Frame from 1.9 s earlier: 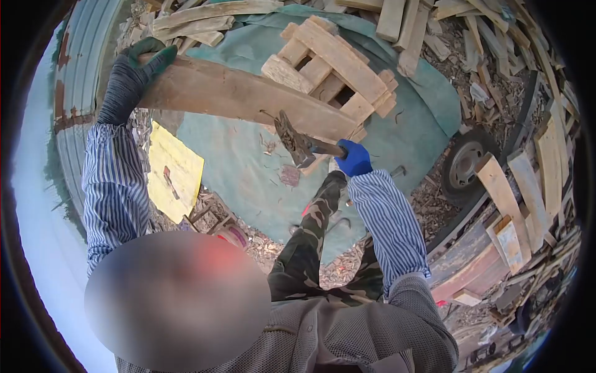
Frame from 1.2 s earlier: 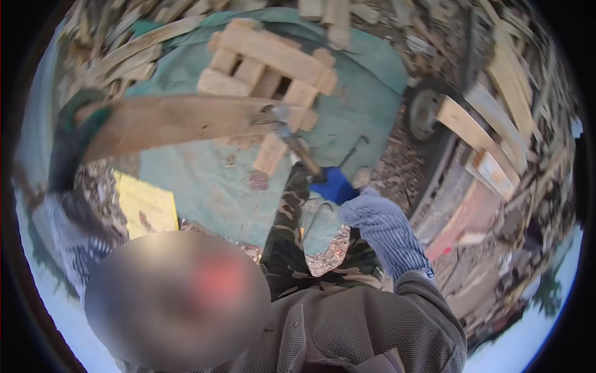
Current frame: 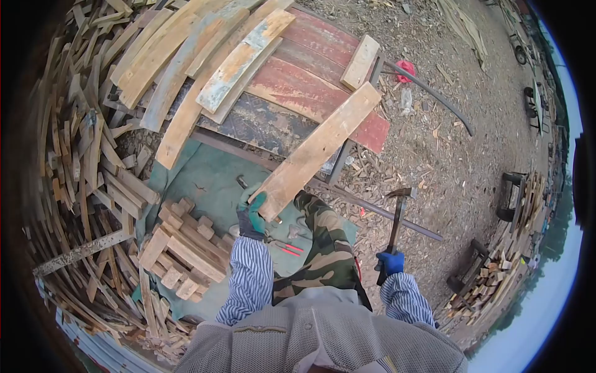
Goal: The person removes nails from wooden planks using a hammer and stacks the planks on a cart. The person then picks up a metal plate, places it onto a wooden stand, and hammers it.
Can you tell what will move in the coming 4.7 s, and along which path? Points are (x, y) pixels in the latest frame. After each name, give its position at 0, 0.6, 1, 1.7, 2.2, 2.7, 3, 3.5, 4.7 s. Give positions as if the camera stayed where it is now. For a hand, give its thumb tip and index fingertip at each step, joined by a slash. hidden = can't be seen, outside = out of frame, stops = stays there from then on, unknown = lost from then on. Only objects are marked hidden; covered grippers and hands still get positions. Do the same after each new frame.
claw hammer: (395, 227) (361, 184) (356, 174) (350, 193) (332, 181) (254, 226) (226, 247) (172, 258) (175, 266)
long tan wooden plank: (319, 149) (333, 143) (335, 141) (319, 146) stops
short plank with white and orange paint patches: (244, 59) (244, 59) (244, 59) (257, 66) (219, 170) (183, 287) (171, 277) (171, 269) (165, 266)
left hand: (263, 196)/(258, 187) (297, 199)/(296, 197) (299, 197)/(288, 193) (248, 123)/(226, 95) (240, 245)/(247, 229) (188, 271)/(194, 270) (176, 266)/(168, 271) (179, 276)/(161, 268) (183, 280)/(167, 279)
right hand: (377, 254)/(381, 255) (352, 217)/(355, 217) (347, 205)/(350, 205) (344, 229)/(347, 229) (335, 216)/(337, 215) (276, 257)/(278, 254) (250, 272)/(251, 269) (187, 278)/(187, 273) (189, 278)/(191, 274)

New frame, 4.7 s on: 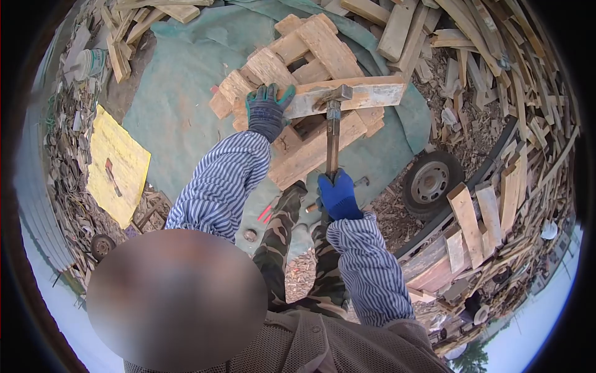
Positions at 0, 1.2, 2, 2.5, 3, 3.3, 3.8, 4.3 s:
short plank with white and orange paint patches: (324, 98) (318, 92) (336, 98) stops
left hand: (287, 121)/(291, 86) (284, 116)/(288, 77) (362, 258)/(362, 259) outside/(505, 356) unknown
right hand: (321, 176)/(327, 180) (328, 169)/(329, 171) (377, 250)/(358, 232) (486, 308)/(489, 273) outside unknown

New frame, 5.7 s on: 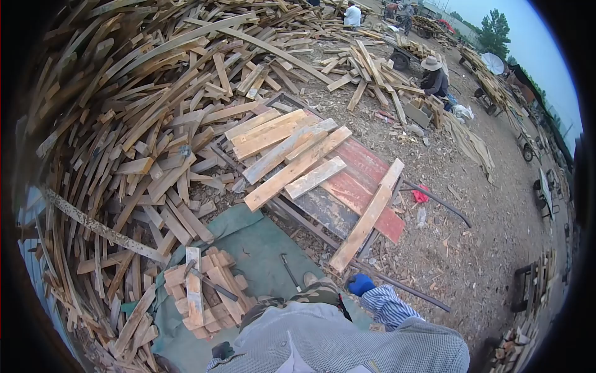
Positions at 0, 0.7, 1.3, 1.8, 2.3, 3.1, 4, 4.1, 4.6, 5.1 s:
claw hammer: (212, 283) (212, 283) (212, 283) (212, 283) (212, 283) (212, 283) (212, 283) (212, 283) (212, 283) (193, 279)
left hand: (221, 340)/(226, 339) (203, 309)/(206, 309) (209, 291)/(209, 291) (234, 277)/(233, 276) (267, 249)/(266, 229) (209, 318)/(205, 313) (210, 334)/(208, 331) (217, 334)/(213, 331) (210, 312)/(195, 314) (203, 301)/(185, 298)
right hand: (350, 286)/(347, 286) (351, 320)/(354, 317) (336, 328)/(336, 333) (330, 334)/(327, 337) (348, 319)/(346, 317) (310, 259)/(301, 248) (143, 302)/(132, 300) (166, 305)/(156, 302) (217, 290)/(216, 279) (198, 288)/(199, 286)

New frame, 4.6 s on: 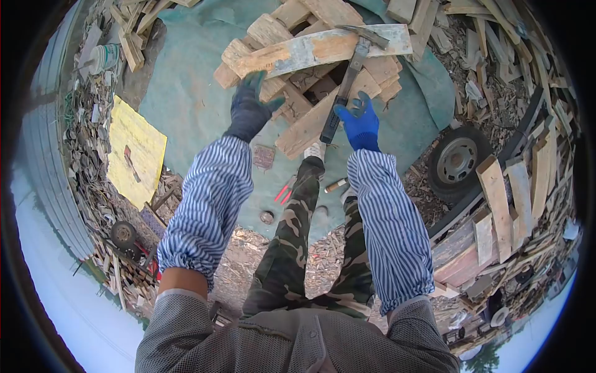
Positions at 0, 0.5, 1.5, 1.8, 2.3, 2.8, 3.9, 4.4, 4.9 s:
claw hammer: (347, 82) (369, 81) (316, 18) (309, 88) (342, 120) (403, 275) (408, 168) (412, 154) (406, 142)
short plank with white and orange paint patches: (324, 48) (315, 49) (312, 52) (313, 52) (325, 50) (353, 58) (305, 112) (294, 87) (294, 88)
left hand: (281, 102)/(263, 71) (297, 71)/(288, 35) (294, 72)/(290, 38) (292, 67)/(288, 36) (294, 78)/(292, 38) (281, 129)/(275, 91) (255, 24)/(227, 32) outside/(249, 7) outside
right hand: (337, 108)/(358, 95) (352, 104)/(352, 94) (309, 45)/(303, 52) (311, 105)/(311, 112) (337, 145)/(331, 151) (391, 284)/(386, 285) (400, 233)/(405, 229) (416, 228)/(430, 221) (426, 197)/(438, 191)

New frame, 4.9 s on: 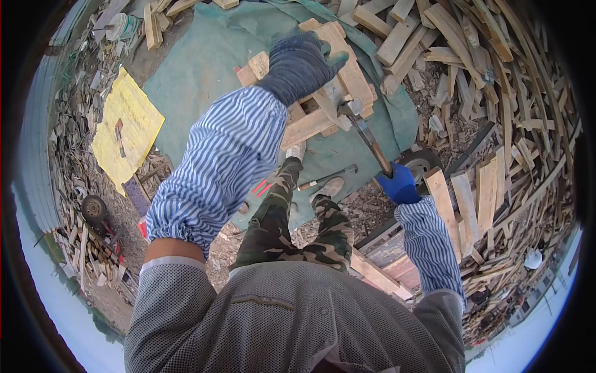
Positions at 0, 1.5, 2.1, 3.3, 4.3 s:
claw hammer: (370, 140) (378, 131) (371, 133) (359, 94) (359, 94)
short plank with white and orange paint patches: (326, 96) (266, 109) (269, 119) (237, 155) (405, 282)
left hand: (341, 59)/(317, 44) (230, 97)/(223, 92) (245, 103)/(232, 93) (240, 154)/(225, 129) (423, 243)/(435, 235)
right hand: (380, 173)/(388, 172) (360, 142)/(359, 145) (348, 151)/(351, 154) (338, 146)/(333, 153) (353, 282)/(352, 279)

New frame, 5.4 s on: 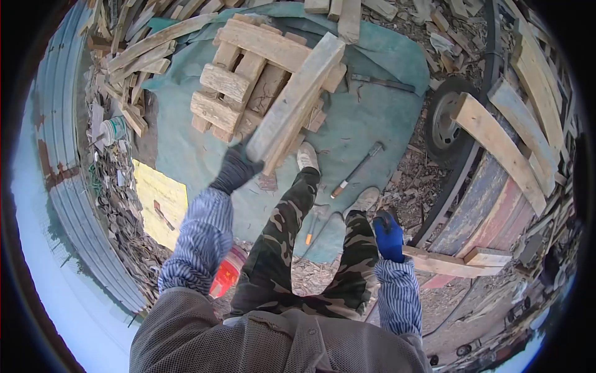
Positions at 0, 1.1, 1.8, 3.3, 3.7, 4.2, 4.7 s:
claw hammer: (382, 83) (366, 89) (348, 88) (251, 75) (246, 109) (242, 126) (263, 87)
short pale gray wooden plank: (294, 96) (255, 57) (278, 69) (272, 75) (271, 66) (274, 80) (270, 84)
left hand: (262, 167)/(253, 141) (235, 91)/(219, 77) (236, 99)/(230, 81) (235, 101)/(232, 87) (233, 97)/(230, 78) (244, 107)/(236, 80) (237, 114)/(232, 94)
right hand: (376, 221)/(379, 214) (378, 104)/(381, 97) (366, 124)/(377, 124) (265, 104)/(269, 104) (287, 143)/(292, 144) (297, 166)/(301, 165) (279, 116)/(283, 114)

